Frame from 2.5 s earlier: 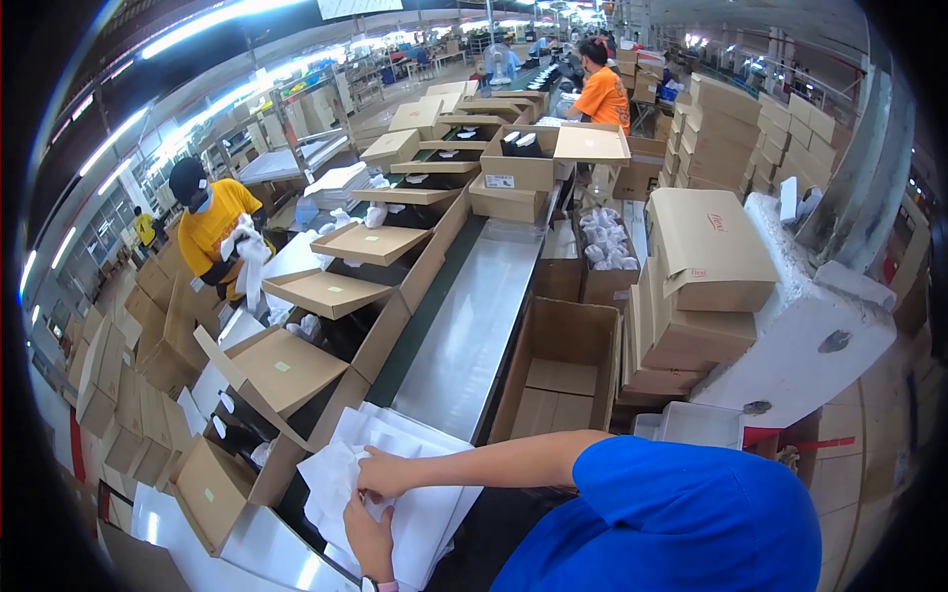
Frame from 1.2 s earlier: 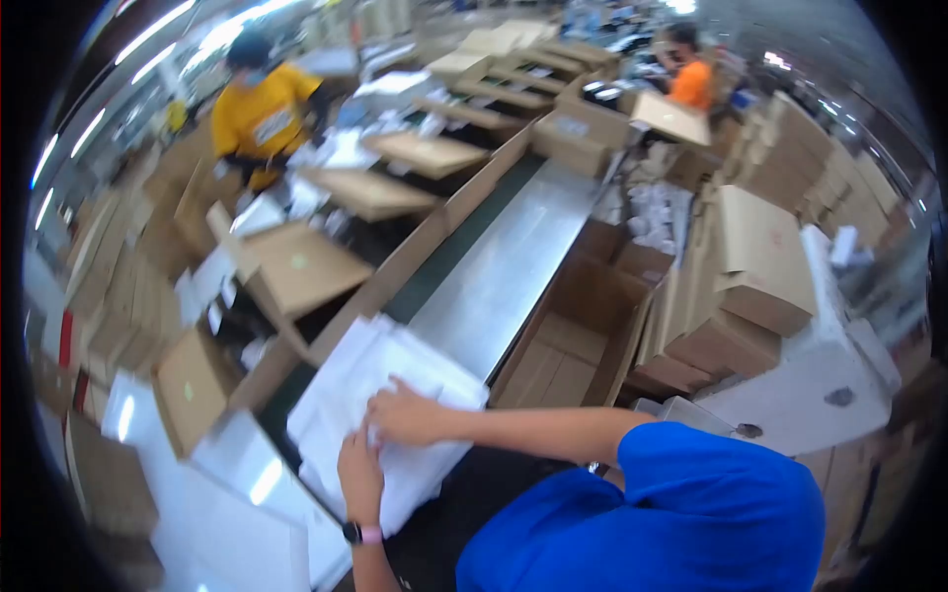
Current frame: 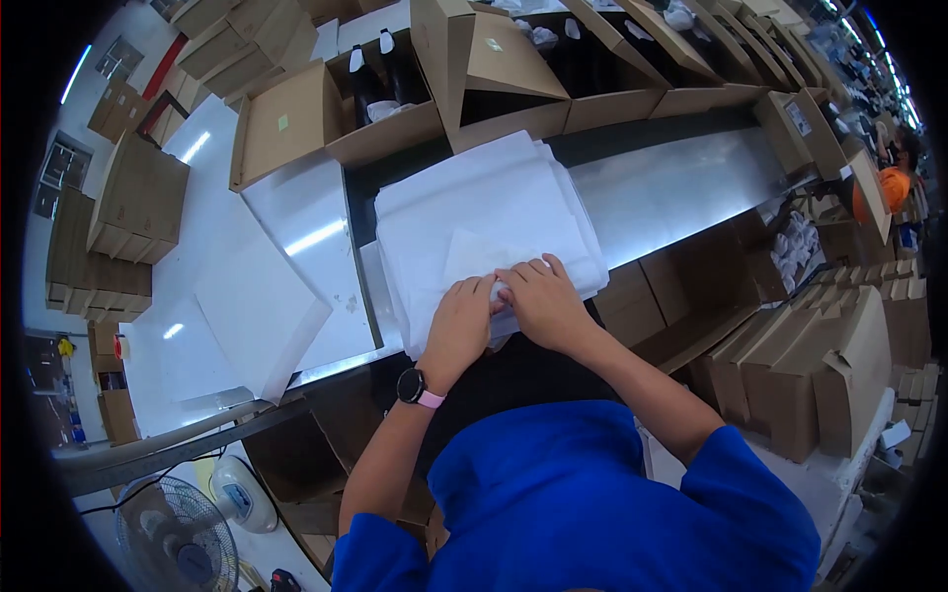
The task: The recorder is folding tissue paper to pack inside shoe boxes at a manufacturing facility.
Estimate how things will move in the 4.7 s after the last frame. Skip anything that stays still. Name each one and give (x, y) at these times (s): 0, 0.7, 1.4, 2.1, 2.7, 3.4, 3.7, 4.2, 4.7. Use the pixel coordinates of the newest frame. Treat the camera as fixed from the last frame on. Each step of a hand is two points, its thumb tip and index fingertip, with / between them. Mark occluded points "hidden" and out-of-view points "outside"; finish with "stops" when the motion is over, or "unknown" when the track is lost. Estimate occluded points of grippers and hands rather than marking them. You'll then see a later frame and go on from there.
white tissue paper wad: (489, 274) (478, 291) (500, 265) (456, 296) (475, 349) (478, 313) (505, 325) (530, 356) (494, 388)
left hand: (497, 306)/(494, 280) (495, 306)/(490, 277) (492, 264)/(487, 254) (469, 299)/(469, 287) (437, 289)/(471, 287) (478, 314)/(511, 303) (498, 368)/(535, 317) (535, 410)/(558, 370) (459, 356)/(498, 357)
right hand: (505, 296)/(502, 274) (497, 286)/(485, 267) (510, 267)/(510, 253) (480, 312)/(476, 271) (504, 391)/(466, 363) (495, 378)/(479, 351) (499, 366)/(540, 261) (534, 285)/(503, 275) (512, 363)/(478, 315)

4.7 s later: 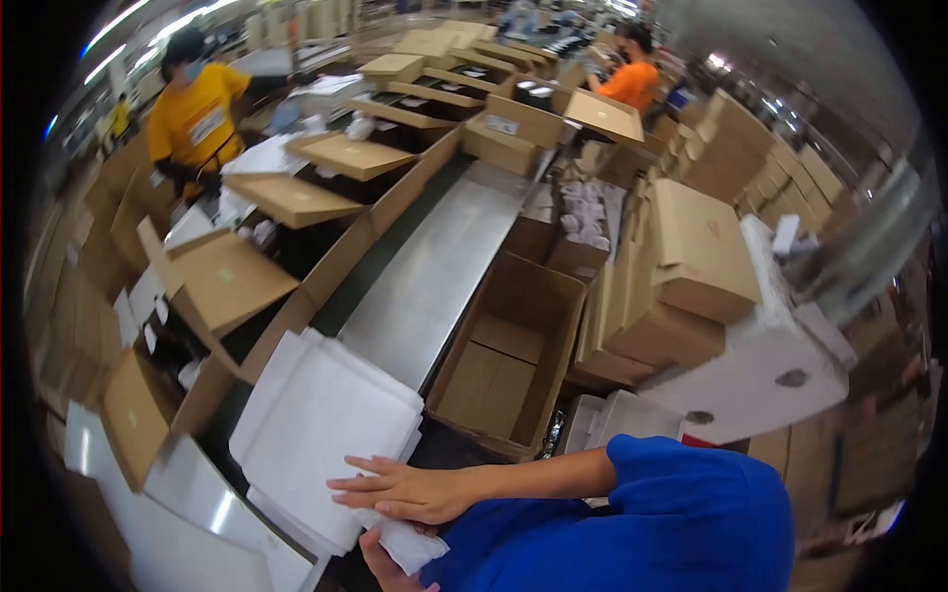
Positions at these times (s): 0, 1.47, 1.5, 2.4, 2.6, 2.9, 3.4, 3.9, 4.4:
white tissue paper wad: (400, 536) (375, 532) (376, 534) (374, 526) (408, 559) (408, 550) (392, 518) (379, 508) (374, 506)
left hand: (363, 529)/(393, 510) (389, 561)/(332, 512) (397, 567)/(346, 514) (378, 529)/(338, 501) (400, 566)/(348, 502) (405, 535)/(343, 495) (374, 521)/(350, 493) (390, 529)/(345, 493) (393, 517)/(337, 488)
right hand: (382, 516)/(338, 498) (401, 533)/(355, 499) (404, 538)/(358, 509) (399, 537)/(356, 505) (381, 501)/(377, 533) (373, 504)/(372, 528) (386, 480)/(361, 491) (382, 508)/(353, 489) (390, 502)/(347, 466)

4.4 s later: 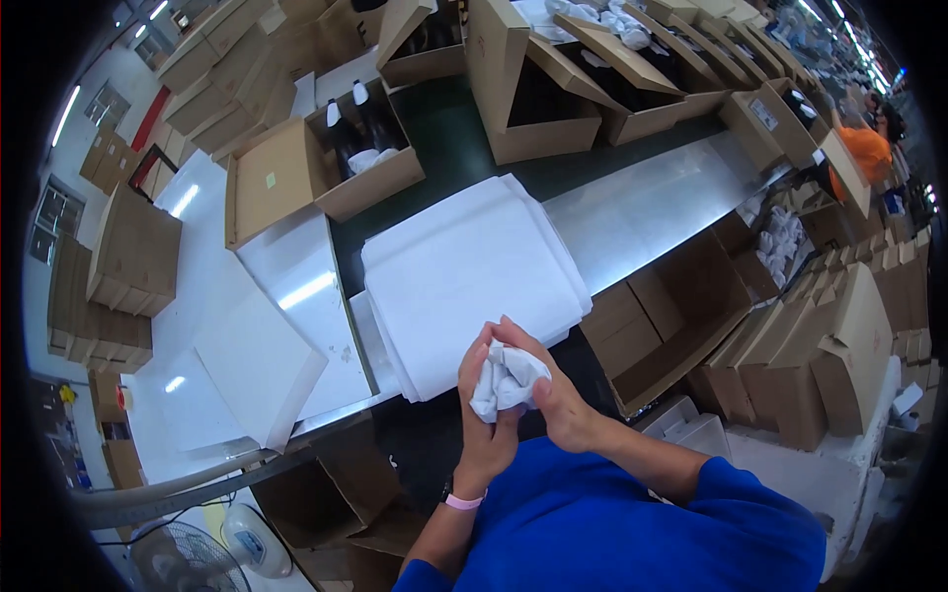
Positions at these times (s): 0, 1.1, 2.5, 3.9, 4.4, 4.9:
white tissue paper wad: (507, 382) (440, 396) (488, 400) (475, 375) (449, 389) (484, 411)
brown flexi shoe box: (533, 92) (524, 96) (691, 212) (716, 158) stops
left hand: (516, 402)/(475, 343) (436, 389)/(424, 362) (488, 395)/(474, 361) (479, 386)/(449, 332) (426, 394)/(420, 345) (499, 411)/(460, 351)
right hand: (540, 387)/(503, 327) (537, 110)/(527, 129) (718, 273)/(699, 277) (485, 393)/(469, 337) (471, 401)/(459, 356) (489, 367)/(470, 387)

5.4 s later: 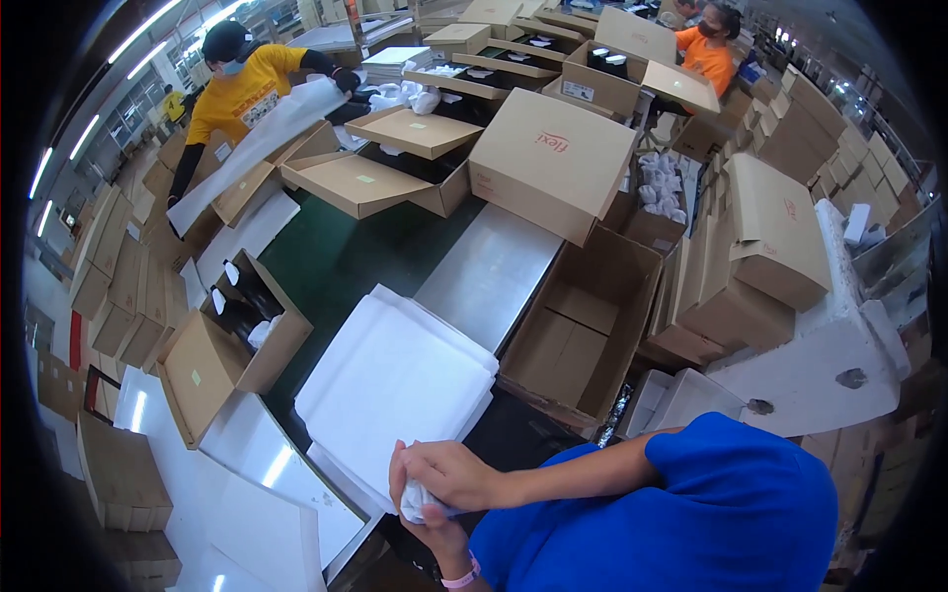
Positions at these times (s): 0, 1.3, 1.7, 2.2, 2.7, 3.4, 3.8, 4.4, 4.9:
off-white tissue paper sheet: (259, 530) (259, 530) (235, 543) (234, 546) (219, 550) (350, 425) (360, 413) (354, 407) (343, 372)
white tissue paper sheet: (394, 388) (394, 388) (394, 388) (394, 388) (394, 388) (394, 388) (394, 388) (394, 388) (407, 425)
left hand: (432, 513)/(396, 456) (283, 520)/(270, 518) (279, 532)/(264, 519) (271, 525)/(261, 525) (258, 530)/(260, 536) (406, 461)/(367, 455) (444, 458)/(412, 457) (408, 444)/(389, 439) (421, 463)/(412, 454)
right hand: (405, 460)/(407, 474) (469, 324)/(462, 298) (472, 315)/(462, 293) (477, 312)/(466, 290) (475, 307)/(464, 289) (421, 422)/(416, 397) (423, 421)/(415, 406) (416, 435)/(407, 407) (432, 419)/(403, 409)

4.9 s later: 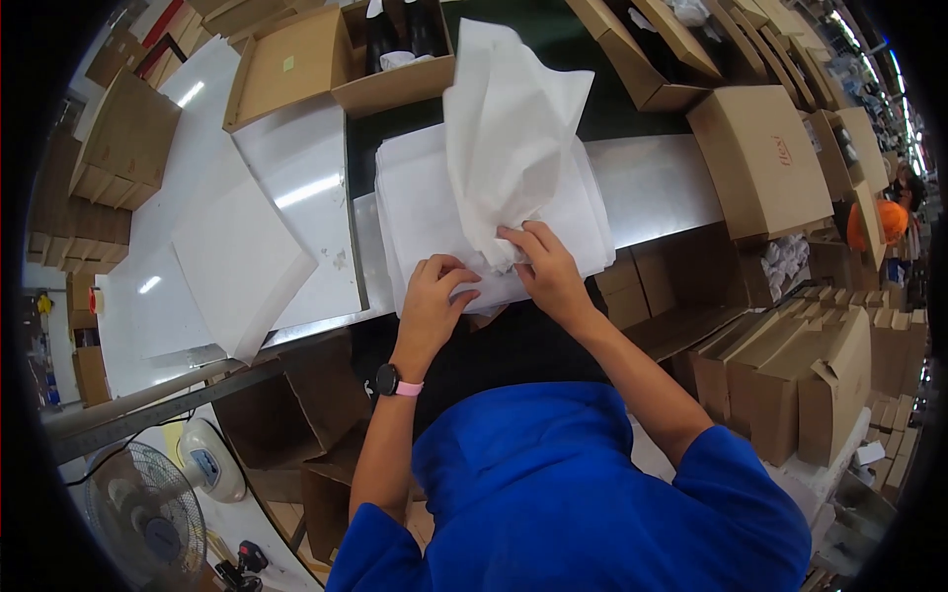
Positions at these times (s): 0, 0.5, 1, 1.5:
off-white tissue paper sheet: (507, 145) (457, 154) (462, 153) (485, 183)
white tissue paper sheet: (467, 244) (489, 244) (494, 236) (505, 267)
left hand: (473, 292)/(472, 276) (470, 271)/(461, 262) (493, 264)/(491, 222) (493, 282)/(497, 266)
right hand: (521, 260)/(507, 228) (508, 271)/(487, 231) (502, 247)/(495, 223) (519, 285)/(513, 258)

